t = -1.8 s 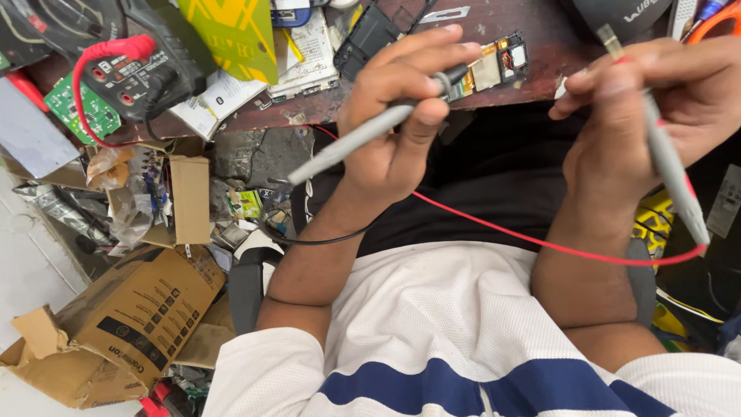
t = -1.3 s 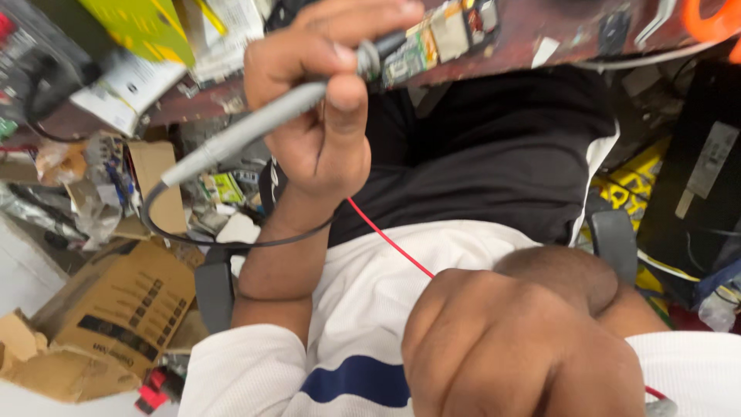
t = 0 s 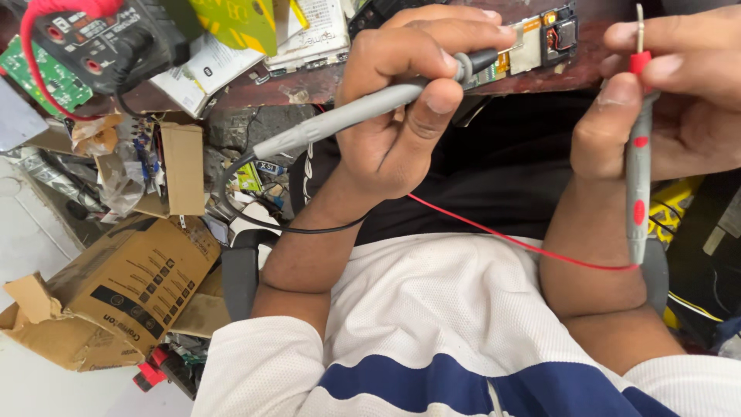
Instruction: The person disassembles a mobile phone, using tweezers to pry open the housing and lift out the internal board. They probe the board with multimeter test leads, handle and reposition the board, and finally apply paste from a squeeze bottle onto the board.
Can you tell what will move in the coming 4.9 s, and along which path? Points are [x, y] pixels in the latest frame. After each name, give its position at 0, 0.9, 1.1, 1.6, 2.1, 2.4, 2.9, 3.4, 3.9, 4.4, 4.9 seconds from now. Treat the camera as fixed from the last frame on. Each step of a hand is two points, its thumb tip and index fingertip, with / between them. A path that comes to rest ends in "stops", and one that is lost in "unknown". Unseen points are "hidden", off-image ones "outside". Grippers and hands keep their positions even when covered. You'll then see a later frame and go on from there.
grey test probe with black lead: [368, 108] [404, 168] [407, 168] [460, 150] [463, 150] [468, 153] [472, 154] [472, 153] [472, 151] [479, 141] [475, 142]
grey and red test probe with red lead: [639, 156] [633, 193] [635, 192] [633, 173] [632, 170] [638, 171] [652, 168] [638, 163] [635, 163] [635, 154] [632, 156]
left hand: [452, 102]/[442, 64] [491, 127]/[462, 95] [498, 124]/[468, 95] [550, 128]/[514, 87] [556, 118]/[517, 83] [556, 115]/[520, 82] [558, 113]/[523, 84] [559, 107]/[524, 80] [559, 103]/[526, 80] stops
right hand: [615, 66]/[661, 49] [547, 106]/[565, 110] [550, 111]/[570, 113] [563, 66]/[588, 79] [552, 75]/[583, 76] [558, 79]/[589, 75] [561, 76]/[612, 62] [553, 75]/[602, 77] [556, 74]/[600, 75] [552, 75]/[599, 74] [553, 80]/[601, 77]

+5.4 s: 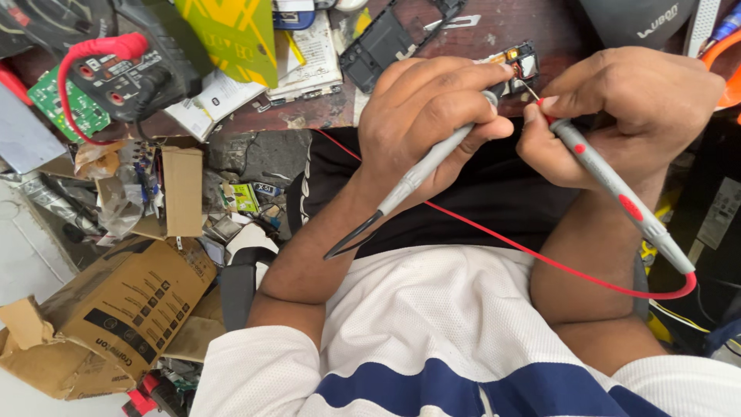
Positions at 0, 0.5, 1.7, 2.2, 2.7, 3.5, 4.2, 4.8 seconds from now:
grey test probe with black lead: [438, 154] [440, 156] [440, 159] [445, 167] [451, 165] stops
grey and red test probe with red lead: [609, 180] [597, 177] [605, 181] [596, 185] [590, 187] [599, 183] stops
left hand: [516, 132]/[485, 103] [518, 133]/[487, 103] [520, 135]/[491, 103] [530, 131]/[494, 109] [533, 128]/[496, 107] stops
right hand: [519, 95]/[560, 102] [524, 97]/[559, 107] [527, 103]/[562, 107] [513, 109]/[555, 107] [503, 113]/[552, 106] [516, 108]/[557, 106] stops

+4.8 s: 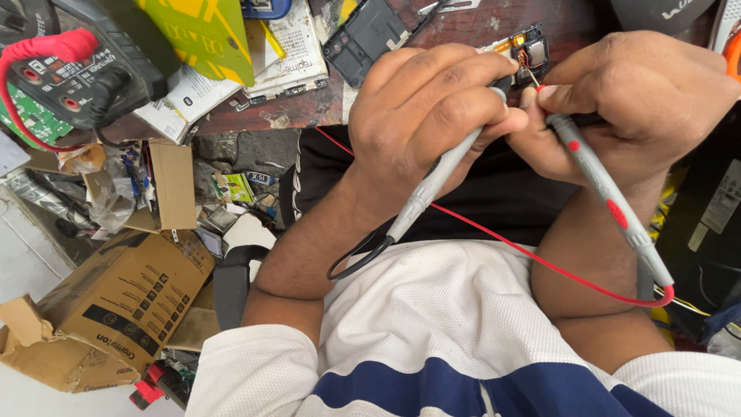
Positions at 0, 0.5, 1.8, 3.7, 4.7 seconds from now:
grey test probe with black lead: [448, 164] [451, 163] [365, 137] hidden hidden
phone circuit board with attached screen: [502, 53] [502, 53] [502, 53] [502, 53] [484, 101]
right hand: [510, 99]/[556, 96] [506, 107]/[555, 94] [542, 69]/[574, 92] [573, 35]/[598, 10] [544, 117]/[516, 98]

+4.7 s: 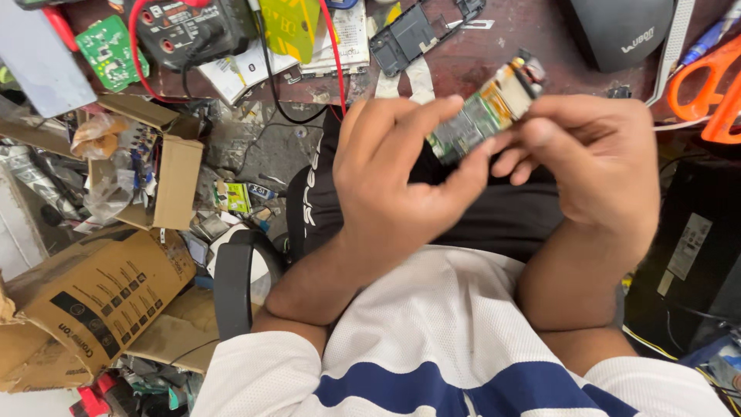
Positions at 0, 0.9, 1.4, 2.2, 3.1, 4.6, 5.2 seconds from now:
phone circuit board with attached screen: [486, 110] [529, 185] [524, 179] [530, 172] [523, 130] [488, 130] [477, 151]
left hand: [474, 139]/[450, 104] [532, 202]/[495, 169] [531, 195]/[495, 164] [528, 196]/[499, 161] [539, 192]/[467, 139] [483, 144]/[478, 126] [458, 130]/[450, 115]
right hand: [532, 126]/[510, 115] [584, 178]/[553, 194] [572, 170]/[545, 190] [575, 182]/[547, 189] [564, 146]/[543, 141] [501, 143]/[509, 132] [490, 156]/[497, 143]

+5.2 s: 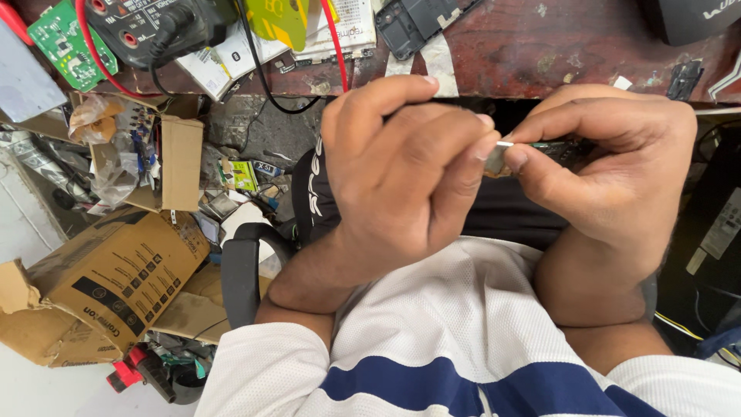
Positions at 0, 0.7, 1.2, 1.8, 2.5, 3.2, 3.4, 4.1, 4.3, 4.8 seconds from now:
phone circuit board with attached screen: [509, 158] [629, 118] [562, 225] [575, 157] [594, 163] [603, 167] [600, 169] [594, 170] stops
left hand: [487, 136]/[480, 120] [405, 160]/[413, 158] [541, 251]/[541, 218] [530, 197]/[536, 185] [582, 202]/[576, 182] [575, 204]/[570, 186] [579, 208]/[571, 185] [579, 209]/[568, 188] [575, 210]/[568, 189] [570, 206]/[563, 185]
right hand: [521, 154]/[530, 139] [680, 123]/[655, 126] [611, 213]/[586, 184] [661, 131]/[697, 50] [645, 108]/[643, 67] [699, 128]/[679, 74] [688, 120]/[663, 80] [675, 116]/[643, 81] [678, 121]/[648, 86] [685, 127]/[662, 80]

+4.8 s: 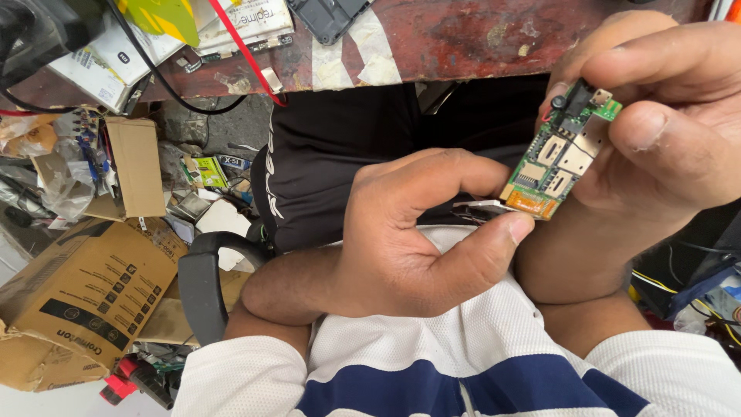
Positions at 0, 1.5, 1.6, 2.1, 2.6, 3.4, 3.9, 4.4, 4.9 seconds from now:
phone circuit board with attached screen: [542, 181] [556, 184] [554, 185] [551, 183] [540, 162] [482, 175] [481, 155] [499, 169] [482, 160]
left hand: [516, 226]/[508, 202] [528, 231]/[520, 206] [529, 231]/[521, 207] [525, 230]/[516, 204] [510, 194]/[494, 169] [433, 203]/[445, 177] [420, 188]/[425, 150] [465, 197]/[463, 220] [442, 187]/[418, 171]
right hand: [639, 121]/[612, 68] [655, 121]/[621, 80] [653, 121]/[619, 82] [644, 126]/[617, 47] [573, 154]/[626, 41] [484, 143]/[536, 115] [502, 125]/[529, 94] [492, 124]/[530, 101] [516, 134]/[565, 52]

